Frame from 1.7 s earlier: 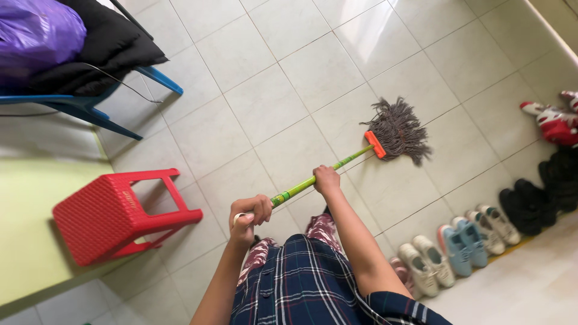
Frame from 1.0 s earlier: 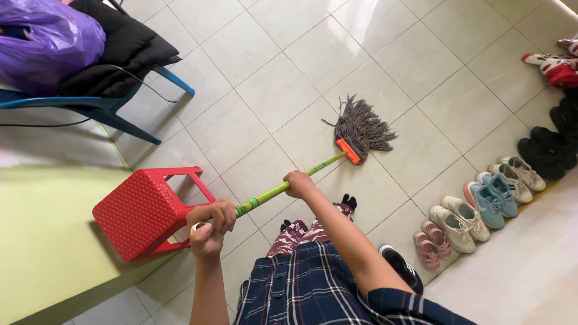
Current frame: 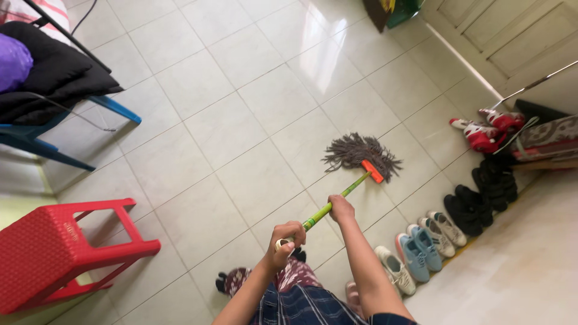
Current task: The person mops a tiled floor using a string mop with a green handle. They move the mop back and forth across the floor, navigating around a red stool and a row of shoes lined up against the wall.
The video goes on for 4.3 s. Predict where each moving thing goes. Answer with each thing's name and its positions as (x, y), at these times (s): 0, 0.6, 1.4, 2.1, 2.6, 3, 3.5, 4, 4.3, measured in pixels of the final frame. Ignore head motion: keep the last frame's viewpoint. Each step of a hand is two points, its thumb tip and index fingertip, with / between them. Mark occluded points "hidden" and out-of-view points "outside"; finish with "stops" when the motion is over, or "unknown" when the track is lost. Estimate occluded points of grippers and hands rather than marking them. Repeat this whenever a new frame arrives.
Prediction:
string mop with green handle: (350, 189) (315, 191) (250, 196) (324, 183) (381, 173) (369, 172) (309, 186) (296, 205) (308, 191)
left hand: (293, 246)/(291, 244) (237, 237)/(243, 240) (120, 245)/(131, 243) (242, 241)/(248, 243) (338, 240)/(333, 238) (325, 235)/(321, 235) (215, 233)/(218, 235) (189, 258)/(197, 254) (207, 243)/(209, 241)
right hand: (330, 206)/(329, 203) (290, 199)/(298, 199) (233, 204)/(237, 205) (305, 204)/(304, 198) (348, 197)/(353, 192) (333, 192)/(340, 190) (275, 192)/(282, 193) (262, 204)/(267, 208) (271, 196)/(275, 199)

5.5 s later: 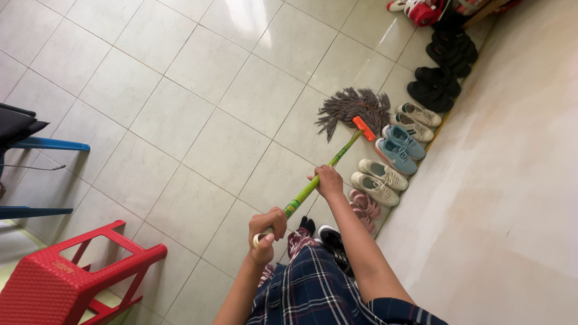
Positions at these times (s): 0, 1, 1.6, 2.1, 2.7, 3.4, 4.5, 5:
string mop with green handle: (340, 154) (280, 181) (314, 178) (319, 169) (259, 172) (193, 207) (289, 161) (288, 186)
left hand: (273, 236)/(275, 236) (173, 262)/(184, 259) (221, 250)/(221, 247) (248, 256)/(250, 255) (179, 282)/(182, 277) outside/(65, 324) (223, 250)/(231, 246) (218, 285)/(223, 281)
right hand: (309, 177)/(317, 176) (258, 190)/(267, 194) (287, 184)/(291, 187) (300, 184)/(305, 186) (249, 190)/(254, 192) (187, 224)/(198, 224) (280, 185)/(286, 181) (276, 205)/(283, 203)

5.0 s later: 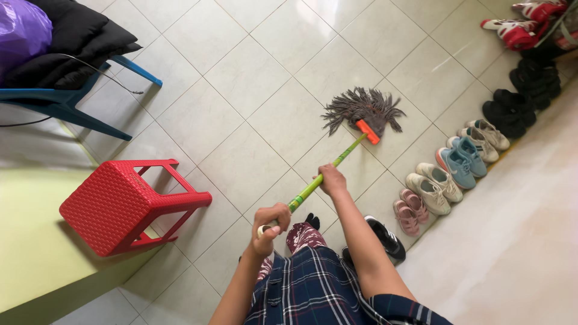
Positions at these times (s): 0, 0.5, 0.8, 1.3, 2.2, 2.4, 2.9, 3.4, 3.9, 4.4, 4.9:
string mop with green handle: (343, 156) (300, 192) (284, 207) (326, 203) (372, 177) (358, 183) (301, 192) (302, 188) (345, 149) (367, 155) (349, 171)
left hand: (278, 232)/(276, 231) (204, 280)/(210, 272) (161, 280)/(171, 273) (217, 278)/(221, 271) (331, 252)/(328, 246) (311, 253)/(310, 249) (201, 248)/(214, 249) (180, 235)/(191, 233) (277, 211)/(282, 212) (305, 215)/(305, 215) (274, 230)/(275, 228)
right hand: (314, 178)/(321, 177) (275, 200)/(283, 201) (255, 208)/(263, 211) (290, 205)/(295, 209) (342, 196)/(349, 194) (329, 198)/(337, 198) (276, 198)/(284, 201) (271, 195)/(278, 198) (325, 170)/(331, 168) (333, 173)/(341, 173) (314, 180)/(321, 183)

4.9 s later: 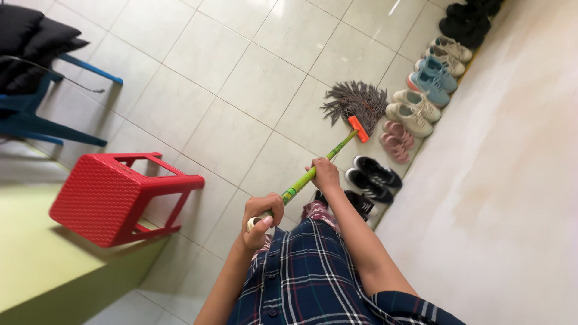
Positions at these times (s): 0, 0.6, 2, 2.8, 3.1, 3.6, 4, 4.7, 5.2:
string mop with green handle: (336, 150) (285, 172) (290, 174) (200, 185) (194, 191) (209, 167) (193, 156) (38, 226) outside
left hand: (270, 223)/(272, 222) (165, 244)/(181, 241) (208, 264)/(218, 267) (82, 306)/(101, 306) (81, 323)/(101, 316) (124, 283)/(141, 279) (119, 268)/(135, 265) outside outside
right hand: (306, 169)/(315, 170) (259, 179)/(266, 181) (288, 197)/(289, 195) (215, 202)/(215, 202) (213, 211)/(211, 211) (229, 187)/(227, 187) (222, 176)/(220, 176) (105, 228)/(101, 228) (75, 261)/(73, 262)

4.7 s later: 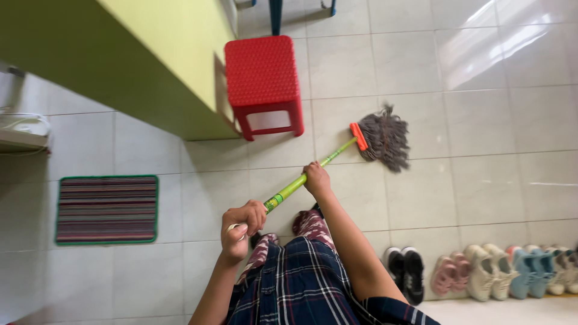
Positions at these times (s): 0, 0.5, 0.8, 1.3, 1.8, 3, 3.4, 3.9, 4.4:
string mop with green handle: (330, 158) (296, 145) (294, 153) (285, 181) (282, 186) outside outside outside outside
left hand: (246, 230)/(246, 232) (204, 232)/(204, 231) (203, 232)/(204, 230) (198, 281)/(201, 280) (213, 304)/(215, 301) outside outside outside outside
right hand: (305, 175)/(304, 173) (277, 168)/(275, 166) (279, 173)/(277, 172) (277, 203)/(274, 203) (278, 210)/(277, 209) outside (381, 324)/outside outside outside

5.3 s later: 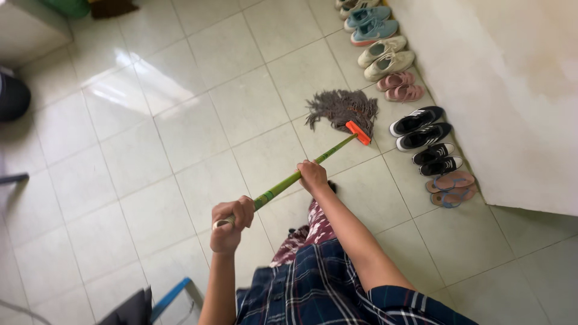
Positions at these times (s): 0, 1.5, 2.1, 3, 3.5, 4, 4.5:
string mop with green handle: (325, 156) (322, 148) (398, 231) outside outside outside outside
left hand: (229, 226)/(236, 226) (192, 146)/(199, 152) (308, 222)/(302, 221) outside (407, 320)/(393, 303) (362, 303)/(346, 290) outside
right hand: (297, 171)/(301, 173) (285, 147)/(289, 153) (349, 207)/(351, 213) (411, 290)/(412, 295) (391, 280)/(390, 287) (361, 280)/(360, 285) (374, 307)/(374, 311)

